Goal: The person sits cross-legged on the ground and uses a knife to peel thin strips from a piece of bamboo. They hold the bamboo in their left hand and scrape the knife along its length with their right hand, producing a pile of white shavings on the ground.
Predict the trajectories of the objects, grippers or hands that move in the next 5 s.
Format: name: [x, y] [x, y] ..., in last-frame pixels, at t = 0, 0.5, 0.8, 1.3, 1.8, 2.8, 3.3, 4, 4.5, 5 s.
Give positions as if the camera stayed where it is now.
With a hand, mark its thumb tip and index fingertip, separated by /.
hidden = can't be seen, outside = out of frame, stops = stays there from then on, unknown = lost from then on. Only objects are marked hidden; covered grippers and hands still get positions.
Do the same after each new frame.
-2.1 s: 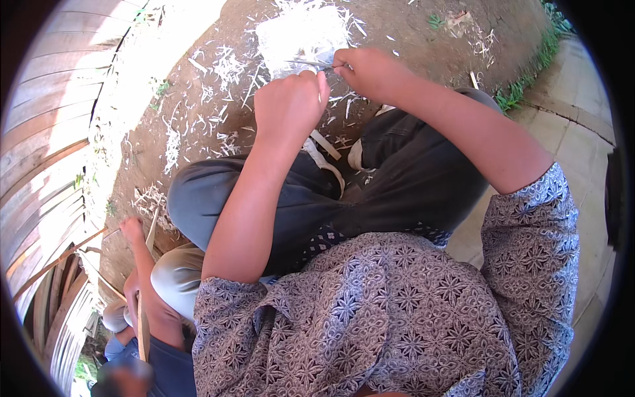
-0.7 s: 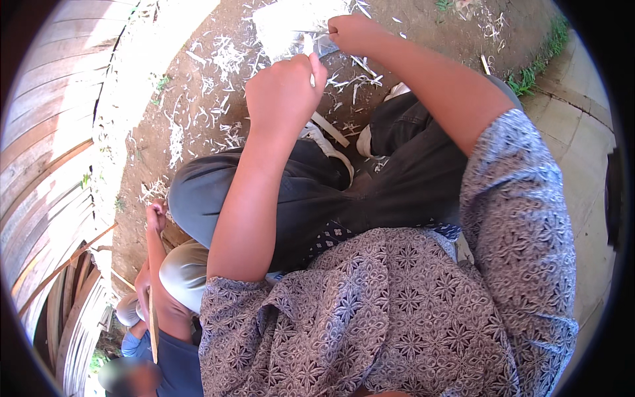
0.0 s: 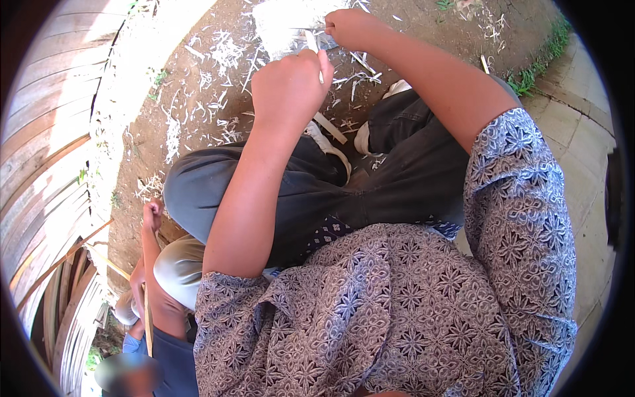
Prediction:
small knife: [317, 30] [328, 36] [322, 36] [329, 41] [331, 39] [281, 22] [291, 22] [304, 25] [310, 27] [308, 29]
short pale bamboo strip: [315, 48] [321, 52] [318, 54] [303, 45] [311, 49] [262, 20] [260, 13] [262, 15] [263, 15] [269, 13]
left hand: [322, 56]/[306, 74] [333, 60]/[314, 76] [321, 59]/[305, 77] [310, 48]/[293, 61] [314, 52]/[299, 65] [272, 16]/[260, 30] [266, 4]/[248, 35] [266, 5]/[250, 30] [264, 7]/[249, 31] [269, 3]/[258, 24]
right hand: [328, 31]/[334, 32] [339, 38]/[346, 39] [333, 36]/[340, 37] [344, 57]/[339, 43] [355, 59]/[355, 57] [297, 37]/[292, 43] [296, 25]/[291, 37] [308, 34]/[311, 48] [313, 39]/[320, 55] [311, 43]/[315, 58]

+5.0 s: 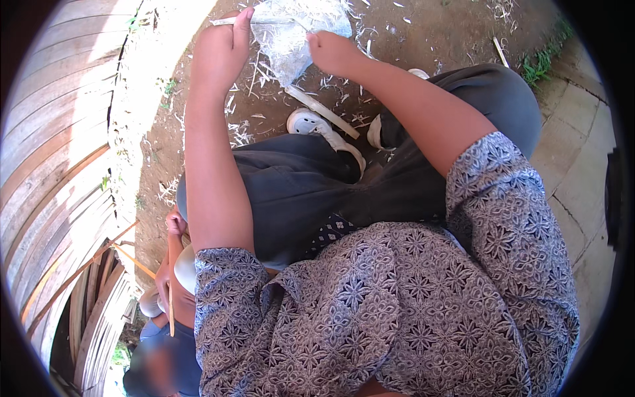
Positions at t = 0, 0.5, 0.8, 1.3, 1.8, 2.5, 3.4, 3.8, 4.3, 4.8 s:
small knife: [303, 28] [274, 22] [280, 27] [288, 28] [305, 33] [304, 13] [291, 64] outside [329, 1] outside
short pale bamboo strip: [253, 21] [247, 23] [244, 21] [237, 19] [257, 25] [234, 15] [180, 23] [186, 20] [198, 22] [217, 17]
left hand: [250, 13]/[246, 33] [247, 16]/[242, 35] [245, 10]/[226, 51] [235, 12]/[229, 35] [243, 10]/[233, 36] [224, 8]/[231, 15] [167, 17]/[173, 23] [167, 12]/[175, 21] [183, 12]/[185, 19] [210, 6]/[213, 12]
right hand: [307, 42]/[314, 56] [291, 33]/[295, 44] [286, 37]/[299, 47] [300, 42]/[302, 27] [312, 41]/[313, 33] [316, 24]/[319, 17] [294, 67]/[290, 62] [343, 9]/[347, 5] [326, 17]/[327, 11] [331, 5]/outside

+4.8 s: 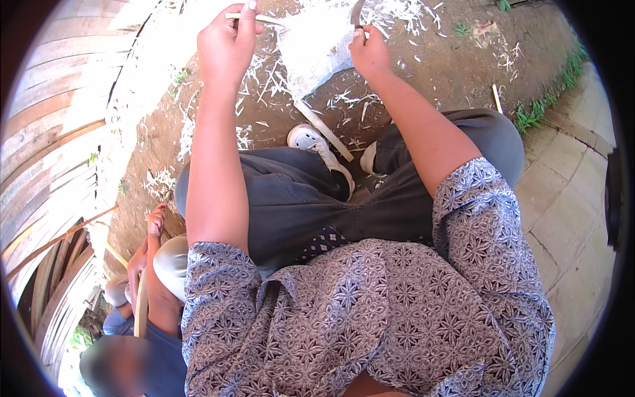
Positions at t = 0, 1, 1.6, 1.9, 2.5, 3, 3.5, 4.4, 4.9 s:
small knife: [355, 20] [327, 39] [325, 39] [310, 36] [326, 49] [326, 47] [327, 45] [317, 33] [329, 45]
short pale bamboo strip: [258, 18] [285, 20] [282, 22] [273, 24] [282, 24] [281, 27] [285, 26] [284, 22] [289, 24]
left hand: [256, 6]/[254, 12] [263, 4]/[272, 10] [261, 7]/[263, 17] [259, 11]/[259, 18] [263, 11]/[261, 13] [264, 10]/[265, 16] [265, 14]/[271, 13] [267, 10]/[278, 15] [277, 11]/[283, 21]
right hand: [356, 33]/[360, 27] [331, 54]/[332, 46] [333, 55]/[336, 47] [319, 53]/[322, 44] [329, 64]/[333, 53] [333, 64]/[336, 54] [335, 61]/[337, 51] [327, 52]/[330, 44] [331, 55]/[335, 45]

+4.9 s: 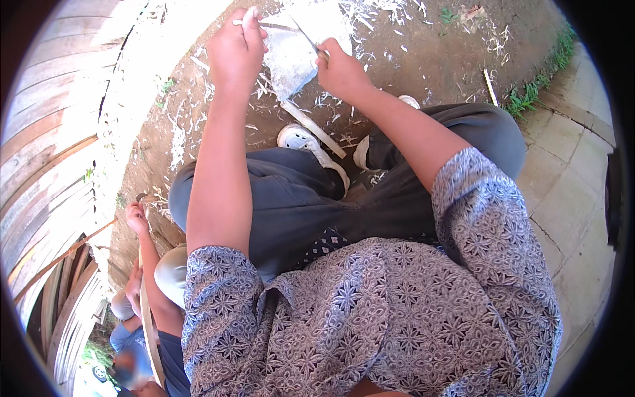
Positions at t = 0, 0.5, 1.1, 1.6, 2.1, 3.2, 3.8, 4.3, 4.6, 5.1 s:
small knife: [311, 43] [301, 41] [305, 42] [300, 42] [286, 40] [308, 44] [302, 43] [300, 39] [298, 36] [302, 50]
short pale bamboo strip: [266, 26] [260, 27] [261, 26] [257, 26] [255, 30] [271, 27] [252, 25] [260, 33] [262, 34] [246, 49]
left hand: [252, 15]/[260, 24] [245, 15]/[255, 25] [245, 13]/[253, 25] [245, 17]/[252, 30] [242, 18]/[251, 30] [277, 26]/[270, 27] [237, 12]/[241, 20] [239, 11]/[239, 16] [239, 12]/[235, 16] [224, 12]/[226, 7]
right hand: [313, 53]/[317, 42] [310, 57]/[312, 46] [312, 57]/[313, 45] [309, 61]/[311, 49] [298, 57]/[298, 45] [319, 59]/[323, 51] [314, 60]/[319, 51] [310, 56]/[316, 53] [309, 51]/[312, 47] [309, 63]/[312, 56]

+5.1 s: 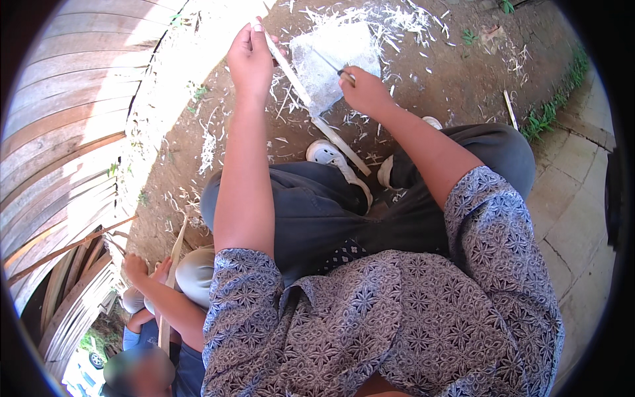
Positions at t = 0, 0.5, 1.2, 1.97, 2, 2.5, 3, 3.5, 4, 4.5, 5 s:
small knife: [334, 67] [325, 46] [341, 37] [321, 55] [321, 54] [324, 55] [337, 62] [349, 69] [352, 71] [348, 70] [343, 70]
short pale bamboo strip: [284, 64] [297, 82] [311, 48] [305, 54] [307, 53] [303, 50] [305, 49] [306, 48] [304, 53] [317, 86] [327, 87]
left hand: [264, 26]/[266, 22] [316, 59]/[320, 69] [287, 26]/[289, 17] [298, 52]/[281, 49] [298, 52]/[280, 49] [292, 49]/[271, 48] [295, 44]/[272, 44] [288, 40]/[272, 38] [293, 50]/[278, 47] [299, 110]/[295, 103] [309, 120]/[310, 112]
right hand: [341, 81]/[344, 75] [328, 75]/[334, 58] [340, 60]/[348, 50] [344, 75]/[342, 62] [341, 74]/[338, 62] [338, 71]/[334, 59] [348, 75]/[346, 65] [354, 79]/[353, 69] [361, 83]/[360, 75] [361, 84]/[354, 73] [359, 77]/[356, 76]

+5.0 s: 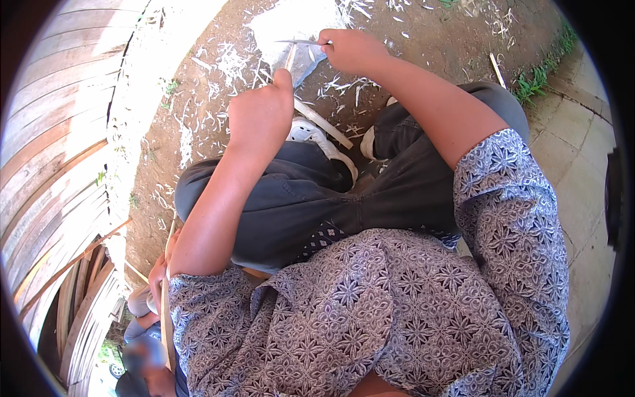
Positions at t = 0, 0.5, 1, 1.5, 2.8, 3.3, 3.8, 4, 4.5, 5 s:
small knife: [309, 43] [306, 37] [301, 32] [300, 35] [317, 36] [304, 33] [310, 34] [307, 33] [314, 32] [315, 36]
left hand: [275, 99]/[274, 91] [277, 101]/[278, 93] [277, 98]/[277, 94] [288, 98]/[286, 93] [286, 95]/[284, 88] [278, 88]/[268, 84] [278, 82]/[267, 80] [274, 87]/[266, 82] [281, 97]/[285, 87] [282, 95]/[286, 86]
right hand: [326, 48]/[324, 48] [326, 42]/[324, 39] [319, 39]/[316, 37] [320, 41]/[321, 39] [327, 39]/[328, 35] [323, 38]/[321, 34] [327, 36]/[326, 35] [323, 35]/[325, 34] [331, 36]/[330, 36] [329, 38]/[330, 37]

